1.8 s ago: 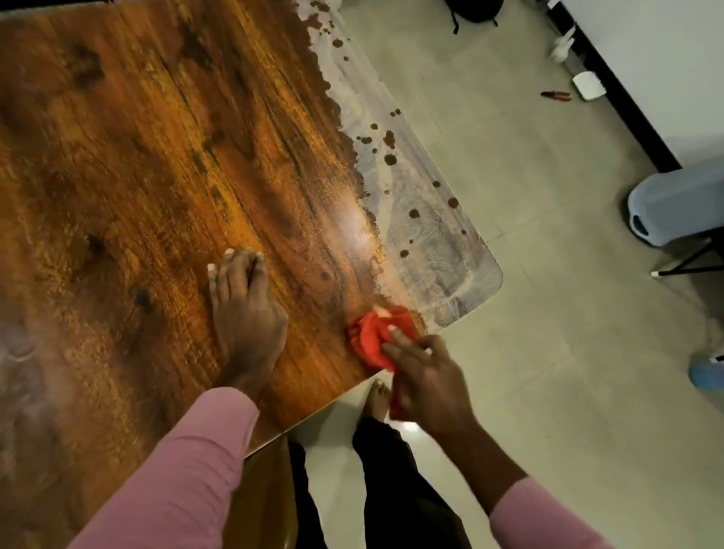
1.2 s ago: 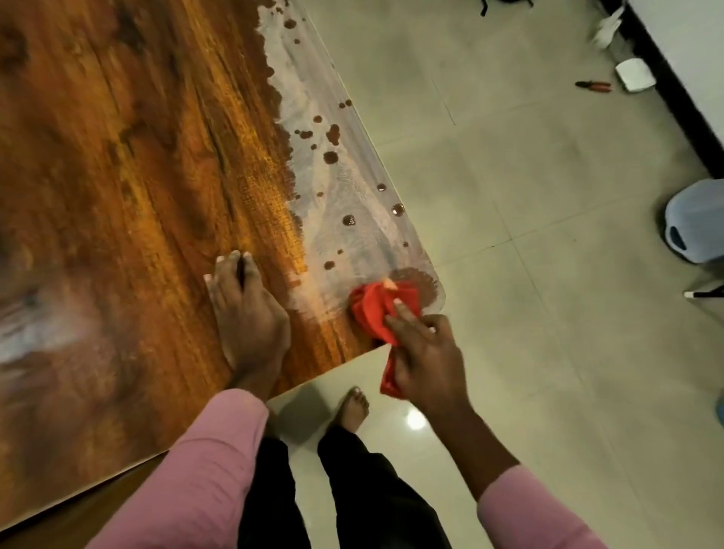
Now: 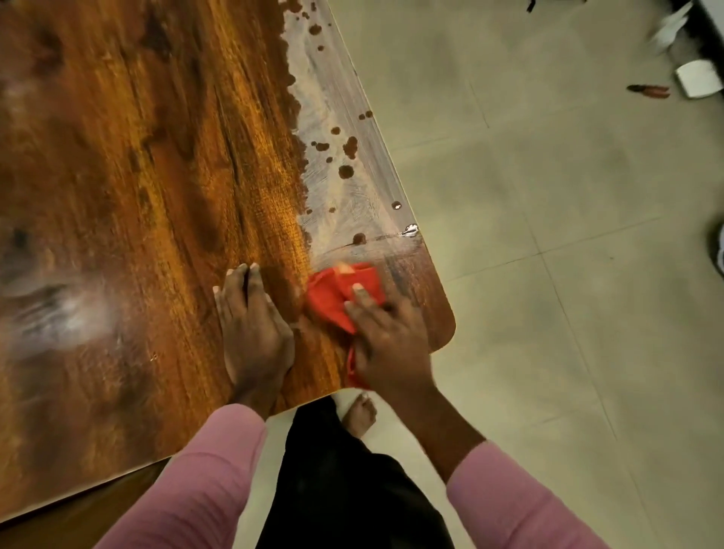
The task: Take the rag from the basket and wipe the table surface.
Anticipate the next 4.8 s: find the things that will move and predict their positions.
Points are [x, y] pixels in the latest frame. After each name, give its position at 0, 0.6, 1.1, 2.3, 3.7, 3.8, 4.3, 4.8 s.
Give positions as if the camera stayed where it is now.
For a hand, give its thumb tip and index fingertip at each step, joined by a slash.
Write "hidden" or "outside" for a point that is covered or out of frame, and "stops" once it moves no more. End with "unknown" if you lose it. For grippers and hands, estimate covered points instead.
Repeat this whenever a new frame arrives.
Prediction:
red rag: [344, 297] [309, 314] [285, 255] [298, 166] [338, 47] [316, 40] [328, 10] outside
left hand: [263, 294]/[247, 268] [260, 292]/[244, 264] [239, 284]/[237, 263] [244, 136]/[231, 121] [248, 140]/[235, 130] [250, 140]/[235, 130] [240, 112]/[230, 108] [237, 39]/[223, 27]
right hand: [358, 339]/[350, 301] [323, 354]/[310, 326] [278, 285]/[287, 267] [292, 202]/[294, 174] [337, 70]/[339, 58] [307, 73]/[311, 58] [331, 31]/[331, 28] [316, 8]/[314, 4]

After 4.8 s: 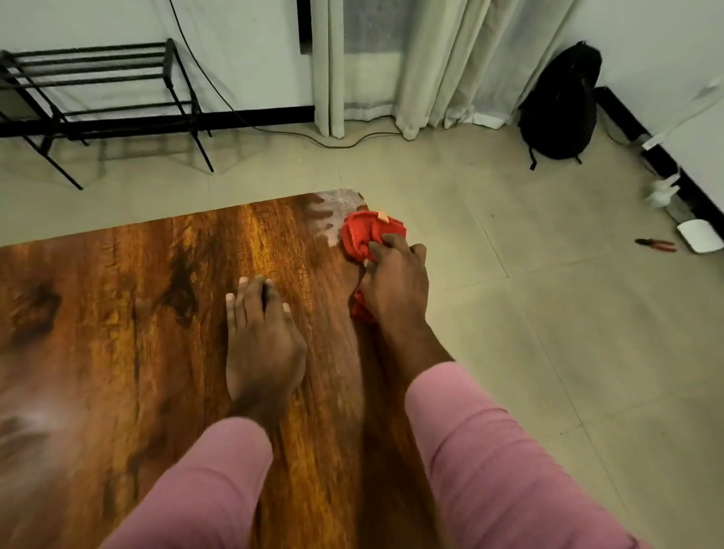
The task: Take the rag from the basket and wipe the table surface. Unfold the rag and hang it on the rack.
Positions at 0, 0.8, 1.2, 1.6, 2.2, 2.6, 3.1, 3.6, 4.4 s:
red rag: [370, 235] [308, 180] [340, 174] [372, 209] [457, 420] outside outside outside outside
left hand: [280, 303]/[264, 279] [282, 299]/[268, 270] [284, 302]/[269, 274] [285, 301]/[268, 274] [378, 459]/[366, 411] outside/[419, 521] outside outside [684, 417]/[659, 343]
right hand: [374, 259]/[369, 249] [313, 203]/[313, 193] [345, 192]/[350, 185] [369, 220]/[376, 218] [457, 440]/[462, 445] outside outside outside outside

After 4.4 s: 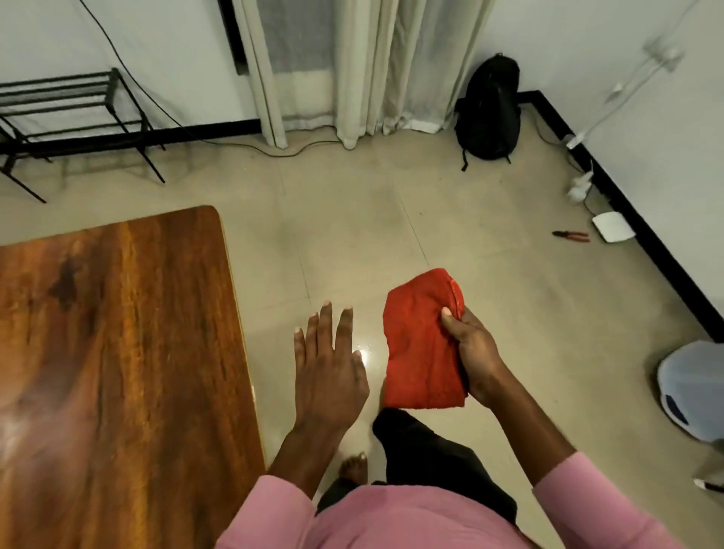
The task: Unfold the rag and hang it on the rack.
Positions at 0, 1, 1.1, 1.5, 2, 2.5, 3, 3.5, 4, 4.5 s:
red rag: [423, 342] [303, 95] [280, 77] [194, 35] [107, 15] outside outside outside [33, 130] [45, 147]
left hand: [355, 354]/[344, 309] [260, 101]/[240, 68] [238, 80]/[218, 46] [162, 58]/[134, 30] [75, 27]/[44, 7] outside outside outside [35, 134]/[28, 123] [47, 135]/[50, 128]
right hand: [442, 307]/[430, 298] [315, 57]/[304, 68] [289, 39]/[280, 51] outside/[186, 10] outside outside outside outside [34, 122]/[38, 130] [45, 131]/[32, 131]

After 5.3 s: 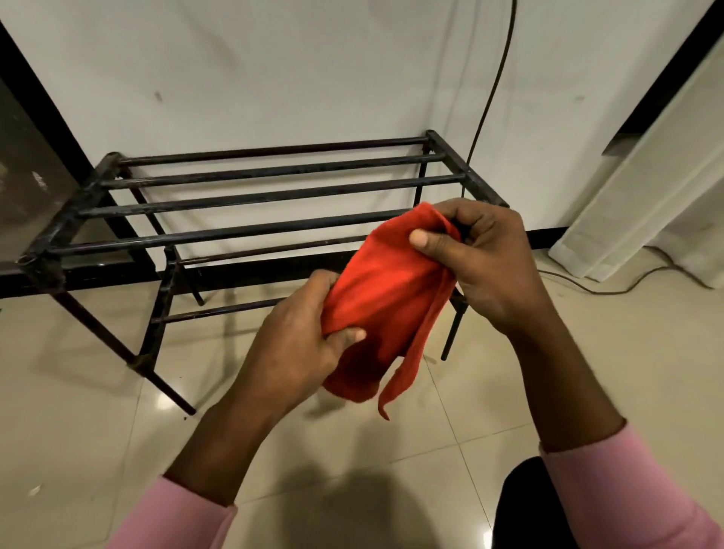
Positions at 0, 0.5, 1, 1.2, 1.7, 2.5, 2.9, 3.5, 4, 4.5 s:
red rag: [387, 300] [394, 342] [357, 323] [334, 319] [343, 297] [308, 272] [326, 239] [309, 268] [305, 272] [303, 267]
left hand: [371, 331]/[351, 293] [398, 313]/[406, 296] [373, 254]/[373, 287] [318, 236]/[317, 269] [244, 260]/[228, 323] [263, 216]/[199, 162] [272, 229]/[248, 217] [263, 228]/[237, 233] [247, 221]/[221, 237] [217, 212]/[204, 238]
right hand: [408, 236]/[407, 221] [361, 304]/[357, 269] [406, 331]/[399, 329] [429, 301]/[428, 300] [476, 257]/[460, 242] [431, 155]/[412, 140] [423, 104]/[411, 97] [326, 202]/[361, 231] [375, 204]/[380, 216] [371, 194]/[392, 225]

